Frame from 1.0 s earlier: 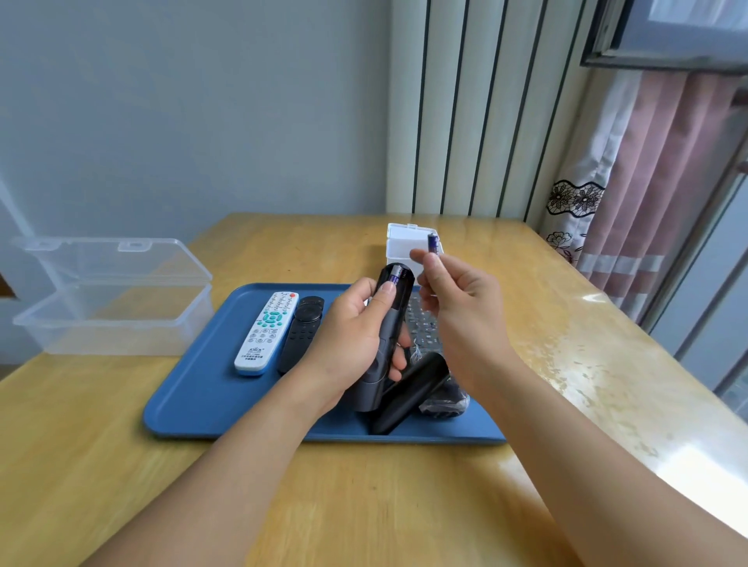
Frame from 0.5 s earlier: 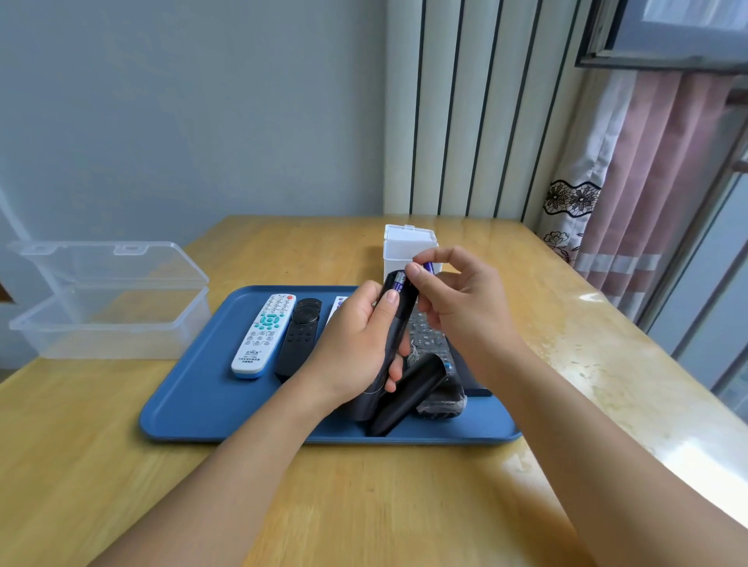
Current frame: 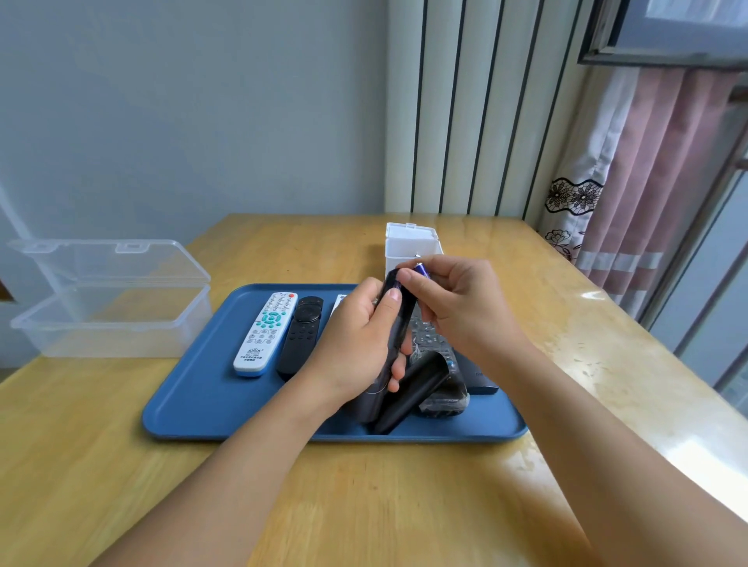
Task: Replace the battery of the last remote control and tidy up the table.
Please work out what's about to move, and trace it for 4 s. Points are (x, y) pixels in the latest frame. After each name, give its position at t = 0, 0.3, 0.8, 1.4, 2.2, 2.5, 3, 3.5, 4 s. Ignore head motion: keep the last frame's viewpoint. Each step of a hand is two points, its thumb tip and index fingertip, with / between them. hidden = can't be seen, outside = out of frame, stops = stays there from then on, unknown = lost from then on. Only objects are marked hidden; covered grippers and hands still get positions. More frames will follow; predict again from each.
slim black remote control: (387, 346) (378, 337) (376, 336) (375, 331) (373, 327) (377, 329) (384, 334) (368, 333) (365, 337)
purple battery: (422, 270) (432, 281) (407, 262) (412, 279) (383, 276) (391, 269) (406, 273) (383, 279) (378, 284)
left hand: (398, 289)/(398, 314) (385, 282)/(387, 310) (369, 268)/(400, 299) (399, 284)/(398, 293) (371, 292)/(384, 293) (384, 283)/(399, 298) (412, 294)/(421, 298) (379, 294)/(390, 296) (377, 299)/(386, 300)
right hand: (407, 271)/(405, 290) (427, 259)/(418, 271) (420, 253)/(421, 253) (423, 265)/(420, 266) (389, 292)/(387, 290) (384, 293)/(388, 269) (394, 295)/(386, 284) (398, 286)/(425, 319) (412, 350)/(408, 341)

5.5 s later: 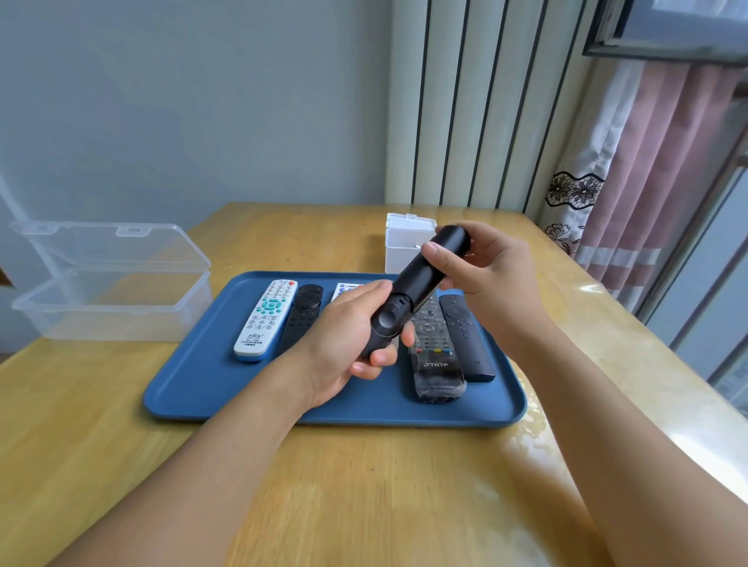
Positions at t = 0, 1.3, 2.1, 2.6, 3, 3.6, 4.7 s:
slim black remote control: (400, 302) (395, 288) (234, 304) (239, 309) stops
black battery cover: (430, 264) (405, 275) hidden hidden hidden hidden hidden
large clear plastic box with hinged lid: (116, 291) (116, 291) (116, 291) (116, 291) (131, 301) (133, 315) (133, 315)
left hand: (389, 284)/(417, 306) (366, 258)/(404, 287) (148, 281)/(162, 279) outside (55, 297)/(28, 284) (328, 214)/(322, 207) (414, 241)/(404, 238)
right hand: (425, 251)/(434, 239) (415, 250)/(424, 223) (250, 361)/(222, 344) (157, 210)/(173, 210) (145, 291)/(172, 300) (426, 218)/(438, 230) (414, 243)/(420, 235)

